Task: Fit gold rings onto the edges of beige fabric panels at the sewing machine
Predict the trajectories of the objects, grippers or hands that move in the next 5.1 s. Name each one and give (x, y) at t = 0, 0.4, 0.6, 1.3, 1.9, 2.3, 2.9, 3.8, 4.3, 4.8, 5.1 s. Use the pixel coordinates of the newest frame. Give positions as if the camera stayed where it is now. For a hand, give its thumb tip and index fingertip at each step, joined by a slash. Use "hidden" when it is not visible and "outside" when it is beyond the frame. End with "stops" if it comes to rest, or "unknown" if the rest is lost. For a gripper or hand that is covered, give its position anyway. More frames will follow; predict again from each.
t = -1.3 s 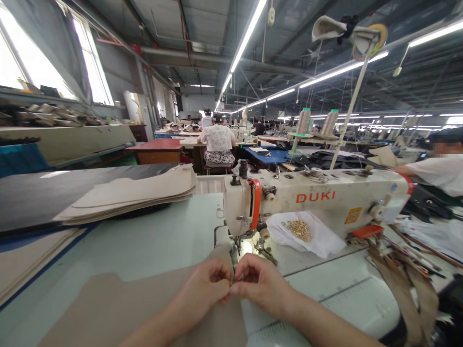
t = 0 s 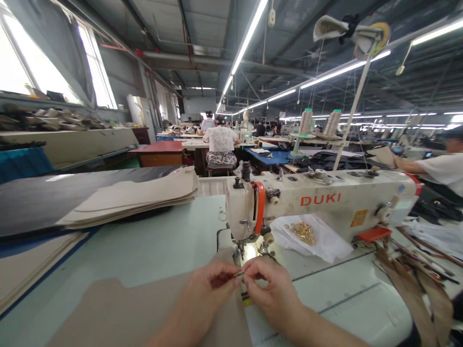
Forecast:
beige fabric panel: (148, 310) (148, 310) (148, 310) (148, 310) (148, 310) (148, 310) outside outside outside (158, 344) (161, 343)
small beige fabric tab: (241, 274) (239, 274) (239, 277) (241, 276) (240, 294) (234, 283) (238, 277) (240, 291) (240, 291) (241, 285) (242, 285)
gold ring: (240, 273) (238, 274) (238, 277) (240, 276) (234, 298) (227, 285) hidden hidden hidden hidden hidden
left hand: (238, 282)/(242, 280) (232, 282)/(238, 284) (234, 283)/(239, 288) (239, 282)/(240, 290) (220, 294)/(228, 266) (223, 303)/(229, 279) (232, 285)/(236, 295) (236, 285)/(236, 296) (237, 284)/(238, 292) (239, 280)/(240, 289) (239, 279)/(240, 287)
right hand: (248, 281)/(247, 290) (245, 279)/(241, 284) (244, 282)/(240, 281) (246, 281)/(244, 288) (246, 295)/(246, 298) (237, 288)/(238, 293) (237, 281)/(239, 291) (243, 323)/(245, 321) (244, 326)/(243, 326) stops

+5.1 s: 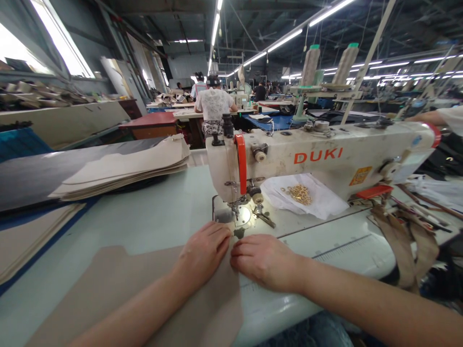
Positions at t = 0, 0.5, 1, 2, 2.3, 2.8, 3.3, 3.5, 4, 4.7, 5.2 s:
beige fabric panel: (148, 290) (143, 293) (142, 298) (165, 258) (167, 253) (164, 264) (164, 263) (165, 260) (169, 253) (166, 253) (120, 329)
left hand: (230, 236)/(232, 243) (230, 237)/(233, 243) (227, 241)/(235, 243) (234, 219)/(239, 221) (234, 218)/(239, 220) (233, 219)/(239, 219) (232, 224)/(239, 222) (232, 224)/(239, 222) (233, 221)/(238, 219) (233, 220)/(237, 219) (212, 261)/(225, 243)
right hand: (236, 270)/(236, 271) (235, 260)/(236, 259) (235, 255)/(237, 255) (241, 233)/(238, 232) (241, 233)/(239, 231) (240, 233)/(238, 231) (240, 241)/(239, 238) (240, 240)/(238, 238) (239, 236)/(237, 235) (239, 234)/(238, 234) (238, 241)/(239, 246)

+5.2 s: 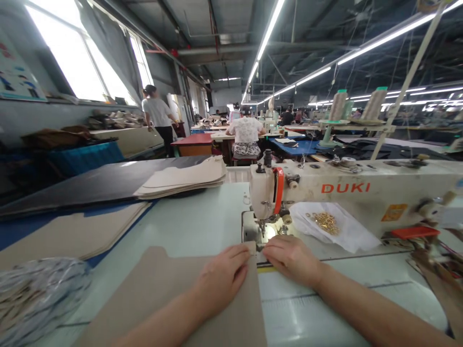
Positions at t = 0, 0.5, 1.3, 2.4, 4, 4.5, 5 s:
beige fabric panel: (181, 299) (177, 248) (182, 173) stops
beige fabric panel: (76, 234) (76, 234) (76, 234) (40, 203) (180, 304) (188, 285) (196, 300)
left hand: (243, 267)/(254, 254) (127, 257)/(150, 244) (198, 181)/(197, 175) (32, 201)/(61, 206) unknown
right hand: (266, 255)/(266, 260) (268, 256)/(270, 263) (266, 249)/(268, 258) (267, 256)/(268, 264) (242, 279)/(227, 265) (241, 278)/(227, 261) (236, 276)/(226, 266)

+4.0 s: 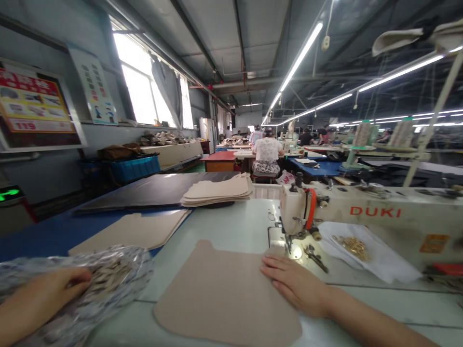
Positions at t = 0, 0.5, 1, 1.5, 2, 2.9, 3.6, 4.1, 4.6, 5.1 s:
beige fabric panel: (224, 294) (228, 279) (236, 292) (226, 271) stops
small beige fabric tab: hidden hidden (226, 257) (294, 257) (296, 255) (295, 257) (294, 254) (293, 253) (295, 267) (297, 271)
gold ring: hidden hidden hidden hidden hidden hidden (307, 247) (297, 255) (296, 266) (300, 272)
right hand: (275, 284)/(259, 270) (274, 282)/(260, 265) (270, 279)/(260, 270) (301, 254)/(296, 259) (304, 259)/(299, 260) unknown

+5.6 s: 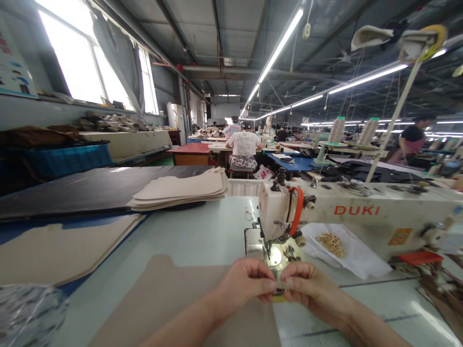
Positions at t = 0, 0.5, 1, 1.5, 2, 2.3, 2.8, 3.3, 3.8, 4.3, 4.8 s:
small beige fabric tab: (281, 285) (272, 276) (267, 275) (264, 280) (267, 277) (268, 275) (271, 277) (271, 276) (273, 274) (270, 273) (270, 270)
gold ring: (283, 285) (272, 276) (269, 275) (264, 278) (265, 276) (267, 275) (270, 275) (270, 275) (271, 273) (269, 273) (269, 269)
left hand: (283, 286)/(274, 284) (278, 276)/(264, 273) (274, 275)/(267, 273) (259, 283)/(259, 284) (261, 280)/(259, 277) (273, 279)/(263, 272) (274, 279)/(267, 277) (274, 278)/(269, 275) (271, 274)/(268, 280) (268, 275)/(267, 281) (267, 273)/(270, 276)
right hand: (286, 284)/(283, 280) (276, 273)/(273, 273) (270, 273)/(271, 272) (266, 286)/(268, 287) (273, 277)/(274, 285) (273, 276)/(276, 284) (273, 276)/(273, 275) (275, 274)/(273, 282) (275, 276)/(273, 275) (276, 275)/(271, 279) (279, 272)/(273, 279)

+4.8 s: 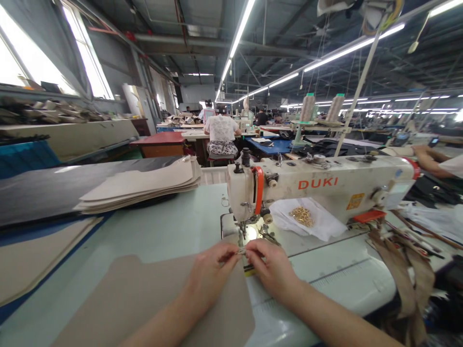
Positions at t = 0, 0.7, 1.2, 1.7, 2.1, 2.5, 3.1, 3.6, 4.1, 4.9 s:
beige fabric panel: (159, 299) (159, 299) (158, 309) (158, 305) (159, 300) (161, 296) (163, 295) (159, 301) (175, 282) (176, 284)
small beige fabric tab: (242, 252) (232, 251) (236, 245) (237, 252) (238, 252) (239, 251) (240, 249) (239, 248) hidden hidden
gold ring: (240, 252) (227, 253) hidden hidden hidden hidden hidden hidden hidden hidden
left hand: (238, 255)/(242, 258) (224, 264)/(231, 249) (231, 251)/(235, 260) (232, 250)/(234, 259) (232, 250)/(234, 259) (237, 247)/(237, 256) (238, 246)/(239, 254) (236, 251)/(243, 252) (245, 241)/(248, 245) (244, 239)/(248, 242)
right hand: (250, 252)/(245, 259) (234, 254)/(236, 255) (240, 249)/(239, 256) (257, 277)/(252, 277) (242, 273)/(242, 273) (243, 274)/(241, 276) (242, 269)/(240, 269) (242, 263)/(243, 266) (248, 254)/(249, 255) (249, 250)/(249, 252)

